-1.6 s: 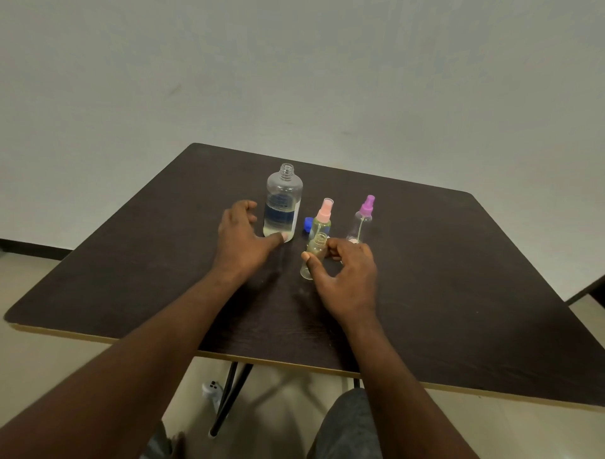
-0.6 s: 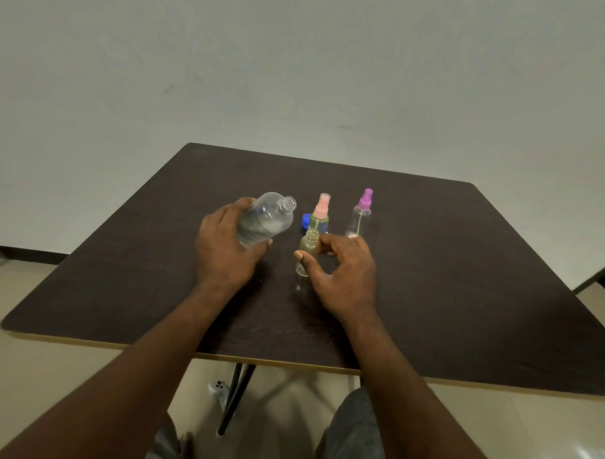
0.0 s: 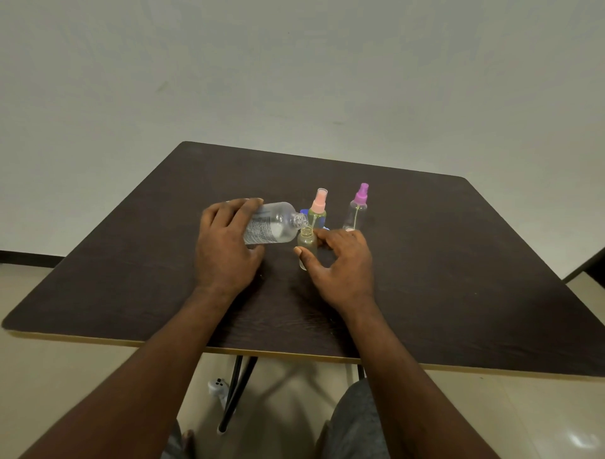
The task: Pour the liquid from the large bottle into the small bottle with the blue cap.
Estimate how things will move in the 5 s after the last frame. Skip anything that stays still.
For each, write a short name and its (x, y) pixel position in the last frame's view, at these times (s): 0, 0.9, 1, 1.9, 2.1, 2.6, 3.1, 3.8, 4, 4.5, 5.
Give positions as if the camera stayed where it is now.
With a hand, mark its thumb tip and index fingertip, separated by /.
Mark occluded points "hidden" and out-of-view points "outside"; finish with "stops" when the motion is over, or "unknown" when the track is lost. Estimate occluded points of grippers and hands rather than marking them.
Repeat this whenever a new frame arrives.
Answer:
left hand: (255, 245)/(252, 201) (246, 239)/(248, 194) (245, 238)/(247, 193) (246, 235)/(248, 192) (246, 235)/(248, 192) (246, 234)/(248, 192) (245, 232)/(248, 190) stops

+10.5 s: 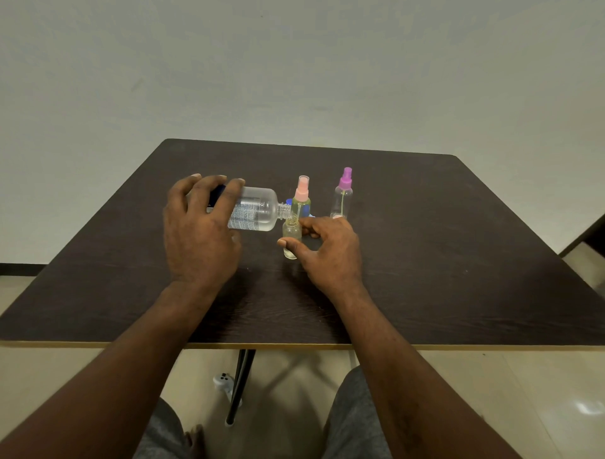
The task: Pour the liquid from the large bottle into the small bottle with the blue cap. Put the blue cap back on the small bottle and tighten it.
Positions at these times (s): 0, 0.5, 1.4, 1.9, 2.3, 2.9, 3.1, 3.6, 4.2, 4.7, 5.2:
large clear plastic bottle: (245, 208) (245, 208) (245, 209) (245, 208) (244, 211) (244, 210) (245, 210) (247, 221) (224, 208) (220, 209) (219, 209)
left hand: (224, 226)/(227, 179) (223, 224)/(227, 179) (226, 228)/(226, 180) (224, 224)/(227, 179) (225, 229)/(226, 183) (226, 228)/(227, 182) (227, 229)/(228, 182) (242, 244)/(237, 197) (246, 225)/(217, 199) (241, 240)/(200, 217) (261, 258)/(249, 248)

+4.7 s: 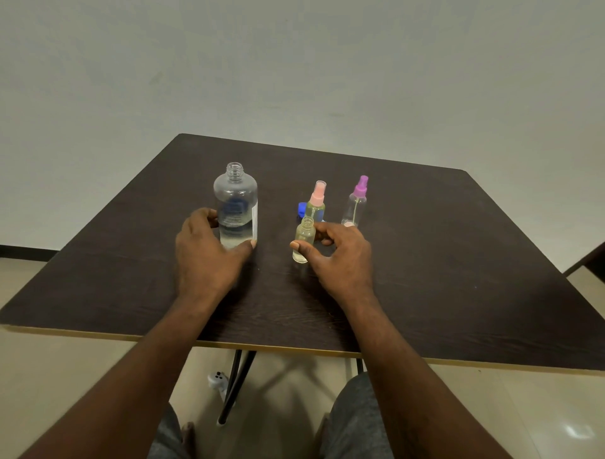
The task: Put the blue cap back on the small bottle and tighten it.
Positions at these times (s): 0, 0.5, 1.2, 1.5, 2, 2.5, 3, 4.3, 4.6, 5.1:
light blue spray cap with tube: hidden hidden (325, 227) (325, 228) (332, 236) (348, 215) (369, 216) (318, 220) stops
left hand: (254, 241)/(215, 215) (274, 260)/(263, 249) (316, 251)/(295, 246) (313, 251)/(294, 246) (312, 252)/(293, 247) (317, 254)/(298, 250) (318, 255)/(297, 253) (319, 256)/(304, 248) (320, 258)/(306, 247) (319, 257)/(302, 256)
right hand: (296, 241)/(310, 227) (295, 236)/(310, 226) (336, 228)/(339, 219) (330, 240)/(324, 217) (326, 235)/(333, 228) (350, 223)/(354, 206) (366, 216)/(366, 209) (317, 228)/(317, 210) (316, 228)/(320, 214) (348, 219)/(328, 221)

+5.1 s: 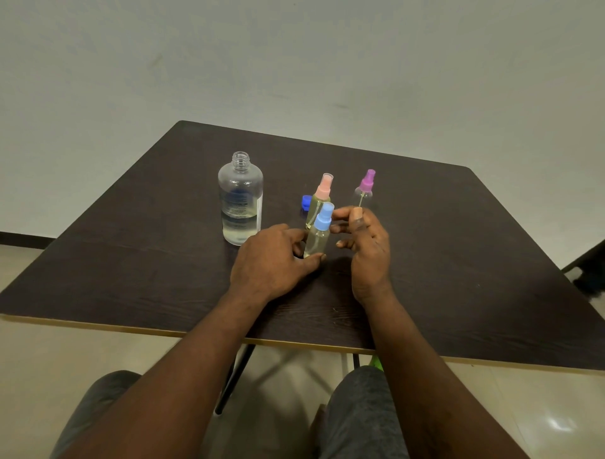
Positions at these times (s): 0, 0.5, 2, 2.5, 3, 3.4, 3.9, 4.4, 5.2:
small clear bottle for the blue spray cap: (317, 241) (316, 242) (316, 243) (315, 243) (315, 243) (307, 233) (303, 227) (300, 215) (300, 215)
light blue spray cap with tube: (324, 217) (323, 217) (322, 217) (320, 218) (322, 217) (312, 210) (307, 202) (303, 191) (303, 191)
left hand: (324, 252)/(307, 250) (325, 253)/(308, 252) (323, 252)/(310, 247) (326, 251)/(308, 241) (325, 253)/(303, 248) (309, 241)/(293, 239) (303, 240)/(288, 237) (295, 232)/(282, 235) (303, 229)/(282, 226)
right hand: (355, 214)/(334, 216) (351, 214)/(331, 214) (326, 223)/(327, 213) (322, 227)/(315, 209) (322, 224)/(316, 215) (304, 235)/(314, 216) (302, 238)/(314, 221) (308, 234)/(313, 220) (320, 230)/(319, 226)

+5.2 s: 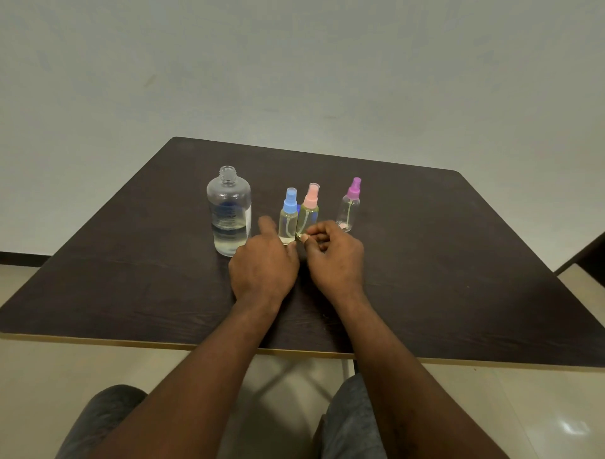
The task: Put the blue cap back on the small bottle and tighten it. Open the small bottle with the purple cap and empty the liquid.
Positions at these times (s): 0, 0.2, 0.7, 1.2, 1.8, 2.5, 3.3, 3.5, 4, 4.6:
small spray bottle with purple cap: (350, 205) (350, 205) (352, 202) (331, 231) (323, 242) (324, 244) (325, 247) (325, 247) (327, 248) (321, 247)
left hand: (292, 238)/(272, 235) (312, 245)/(294, 242) (323, 254)/(312, 248) (314, 256)/(310, 232) (328, 257)/(312, 223) (326, 257)/(310, 235) (326, 258)/(312, 236) (325, 259)/(312, 236) (315, 255)/(311, 236) (307, 251)/(304, 229)
right hand: (310, 238)/(308, 234) (343, 224)/(349, 227) (334, 213)/(353, 201) (314, 247)/(333, 233) (332, 231)/(338, 232) (335, 231)/(338, 236) (337, 231)/(340, 240) (338, 231)/(340, 240) (338, 227)/(340, 248) (331, 227)/(337, 257)

